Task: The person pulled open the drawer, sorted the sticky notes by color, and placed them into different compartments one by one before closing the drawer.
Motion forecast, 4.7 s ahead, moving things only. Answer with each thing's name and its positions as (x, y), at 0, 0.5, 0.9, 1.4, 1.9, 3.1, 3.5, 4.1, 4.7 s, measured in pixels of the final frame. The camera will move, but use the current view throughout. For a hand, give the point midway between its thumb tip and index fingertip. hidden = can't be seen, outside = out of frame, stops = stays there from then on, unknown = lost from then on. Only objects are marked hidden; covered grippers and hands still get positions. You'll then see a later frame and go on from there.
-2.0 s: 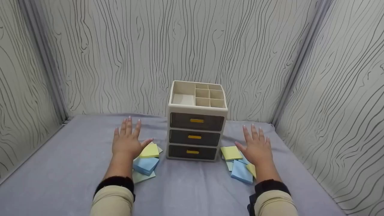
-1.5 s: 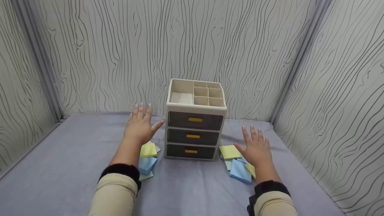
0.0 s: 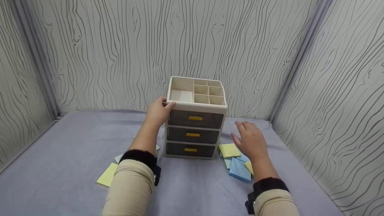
translucent gray drawer with yellow handle: (196, 118) (196, 118) (196, 119) (195, 119) (196, 121) (198, 132) (198, 135) stops
right hand: (238, 133) (215, 126) (209, 125) (210, 123) (211, 127) (213, 144) (212, 148) (225, 138) (246, 142)

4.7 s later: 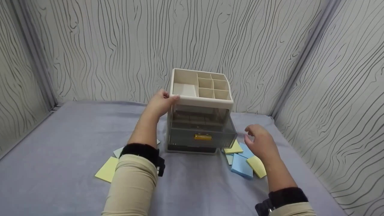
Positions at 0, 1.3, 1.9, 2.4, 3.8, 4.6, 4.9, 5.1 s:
yellow sticky note pad: (257, 166) (258, 165) (259, 163) (255, 136) (219, 123) (217, 130) (215, 133) (216, 135)
right hand: (250, 138) (260, 163) (268, 158) (264, 133) (217, 119) (216, 126) (213, 128) (214, 134)

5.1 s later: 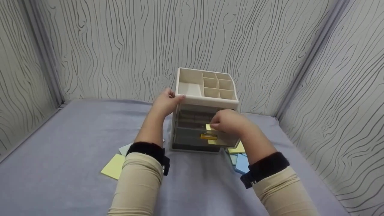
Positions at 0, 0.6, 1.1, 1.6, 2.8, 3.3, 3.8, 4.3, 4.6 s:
yellow sticky note pad: (237, 148) (237, 148) (237, 148) (237, 148) (232, 150) (229, 151) (235, 148) (253, 119) (257, 104)
right hand: (219, 133) (217, 132) (247, 112) (250, 136) (235, 150) (237, 149) (245, 141) (265, 120) (270, 104)

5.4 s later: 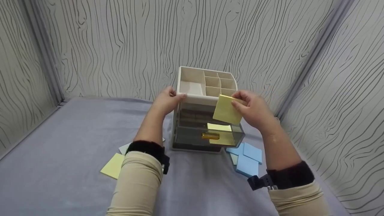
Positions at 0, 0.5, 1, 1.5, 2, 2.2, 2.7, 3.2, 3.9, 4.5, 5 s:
yellow sticky note pad: (229, 110) (223, 124) (223, 127) (221, 129) (221, 132) stops
left hand: (186, 101) (186, 101) (186, 101) (186, 101) (186, 101) (186, 101) (186, 102) (185, 101) (186, 101) (172, 119) (154, 140)
right hand: (235, 107) (224, 122) (225, 124) (226, 127) (228, 131) (225, 131) (237, 103) (241, 102) (238, 105) stops

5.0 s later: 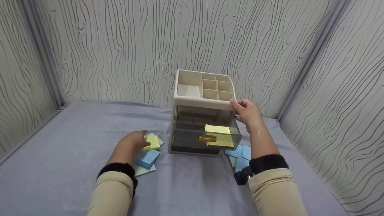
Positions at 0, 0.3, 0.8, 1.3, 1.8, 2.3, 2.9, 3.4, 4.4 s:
yellow sticky note pad: (151, 142) (151, 142) (152, 141) (152, 141) (149, 139) (148, 138) (148, 121) (151, 104) (191, 120)
left hand: (153, 143) (151, 144) (152, 145) (152, 146) (147, 139) (142, 141) (139, 123) (143, 103) (190, 114)

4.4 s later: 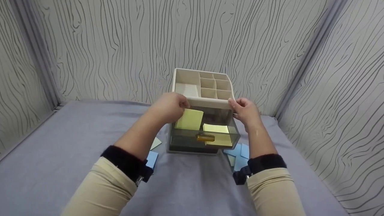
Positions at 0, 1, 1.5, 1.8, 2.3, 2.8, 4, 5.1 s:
yellow sticky note pad: (189, 119) (194, 125) (192, 126) (192, 127) (190, 134) (188, 134) stops
yellow sticky note pad: (106, 171) (106, 171) (106, 171) (106, 171) (106, 171) (106, 171) (106, 171) (118, 171)
left hand: (189, 113) (195, 124) (195, 124) (195, 123) (196, 128) (195, 127) (127, 161) (115, 175)

